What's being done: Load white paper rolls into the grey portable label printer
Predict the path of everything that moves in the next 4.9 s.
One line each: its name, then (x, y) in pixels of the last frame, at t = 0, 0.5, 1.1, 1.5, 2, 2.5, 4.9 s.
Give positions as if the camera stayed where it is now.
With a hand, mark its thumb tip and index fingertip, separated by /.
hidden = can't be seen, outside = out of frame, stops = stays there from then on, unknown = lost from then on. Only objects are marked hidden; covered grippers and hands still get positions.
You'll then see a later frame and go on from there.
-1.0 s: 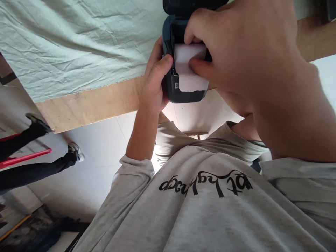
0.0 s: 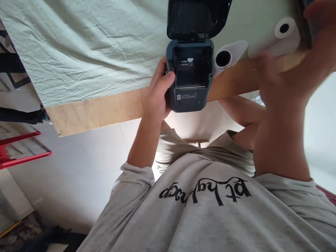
grey portable label printer: (190, 71) (189, 73) (189, 75) (189, 75) (190, 75) (190, 77) (193, 88)
white paper roll with wide black core: (223, 61) (224, 62) (225, 68) (229, 67) (232, 68) (201, 62) (195, 100)
left hand: (172, 69)/(182, 58) (171, 71)/(184, 62) (172, 69)/(183, 61) (171, 71)/(179, 59) (172, 69)/(180, 59) (172, 70)/(186, 63) (186, 81)/(193, 80)
right hand: (263, 64)/(297, 23) (218, 82)/(226, 49) (218, 83)/(224, 59) (226, 82)/(232, 45) (224, 81)/(241, 41) (202, 76)/(200, 46) (207, 80)/(202, 45)

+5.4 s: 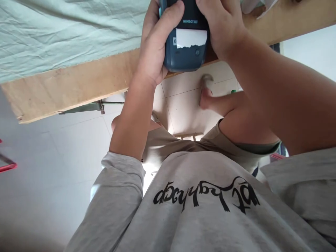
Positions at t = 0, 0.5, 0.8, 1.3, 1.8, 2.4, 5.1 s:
grey portable label printer: (186, 27) (188, 3) outside outside outside outside outside
white paper roll with narrow core: (256, 6) (256, 6) (256, 6) (256, 6) (256, 6) (256, 6) (192, 10)
white paper roll with wide black core: (191, 38) (188, 28) (185, 14) (183, 21) outside (189, 20) hidden
left hand: (179, 2)/outside outside outside outside outside outside outside
right hand: outside outside outside (195, 41)/outside outside (192, 24)/(193, 12) (200, 0)/outside

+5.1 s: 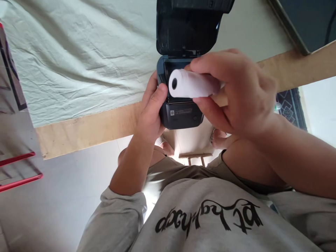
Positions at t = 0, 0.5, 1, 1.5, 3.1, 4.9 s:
grey portable label printer: (182, 87) (180, 91) (186, 91) (186, 93) (186, 91) (184, 89)
white paper roll with narrow core: (193, 83) (183, 85) (188, 96) hidden (189, 88) (281, 41)
left hand: (163, 82)/(178, 78) (165, 85)/(180, 75) (185, 124)/(164, 62) (182, 117)/(167, 66) (162, 82)/(180, 76) (166, 83)/(181, 75)
right hand: (197, 98)/(188, 67) (200, 92)/(196, 91) unknown

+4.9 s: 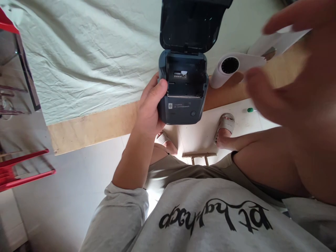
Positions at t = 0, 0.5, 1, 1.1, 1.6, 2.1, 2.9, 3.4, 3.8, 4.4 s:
grey portable label printer: (183, 84) (184, 85) (183, 86) (183, 85) (183, 85) (183, 84) (183, 89) (183, 88) (185, 88) (184, 91)
white paper roll with wide black core: (226, 69) (234, 69) (228, 73) (224, 79) (226, 71) (227, 57) (183, 77) (182, 88) (187, 90) (184, 111)
left hand: (165, 77)/(180, 69) (165, 77)/(177, 73) (165, 77)/(176, 73) (164, 77)/(177, 72) (165, 76)/(178, 71) (164, 77)/(178, 71) (166, 79)/(183, 78) (177, 95)/(173, 61) (182, 104)/(169, 59) (173, 95)/(175, 72)
right hand: (264, 70)/(263, 31) (223, 83)/(234, 50) (233, 87)/(223, 68) (227, 89)/(218, 71) (229, 86)/(232, 47) (221, 86)/(229, 43) (195, 79)/(182, 78) (194, 104)/(184, 94) (231, 54)/outside (191, 95)/(188, 56)

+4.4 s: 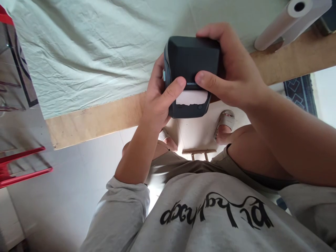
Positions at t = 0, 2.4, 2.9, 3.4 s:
white paper roll with wide black core: (191, 97) (186, 96) (186, 92) (193, 74)
left hand: (181, 79)/(182, 56) (169, 70)/(173, 81) (160, 61)/(180, 72) (176, 65)/(199, 64)
right hand: (199, 80)/(196, 39) (200, 96)/(197, 39) (207, 80)/(215, 35) (203, 70)/(199, 56)

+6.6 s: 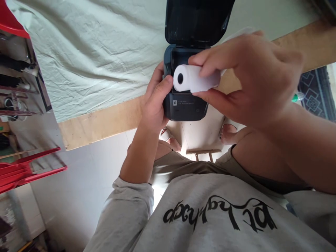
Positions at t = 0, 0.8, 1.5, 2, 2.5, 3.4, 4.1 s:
white paper roll with narrow core: hidden (191, 70) (192, 73) (192, 74) (188, 79) (192, 101) (190, 98)
left hand: (169, 73)/(178, 62) (169, 75)/(179, 64) (174, 72)/(188, 68) (175, 74)/(186, 63) (172, 74)/(177, 55) (185, 94)/(178, 58) (180, 74)/(181, 70)

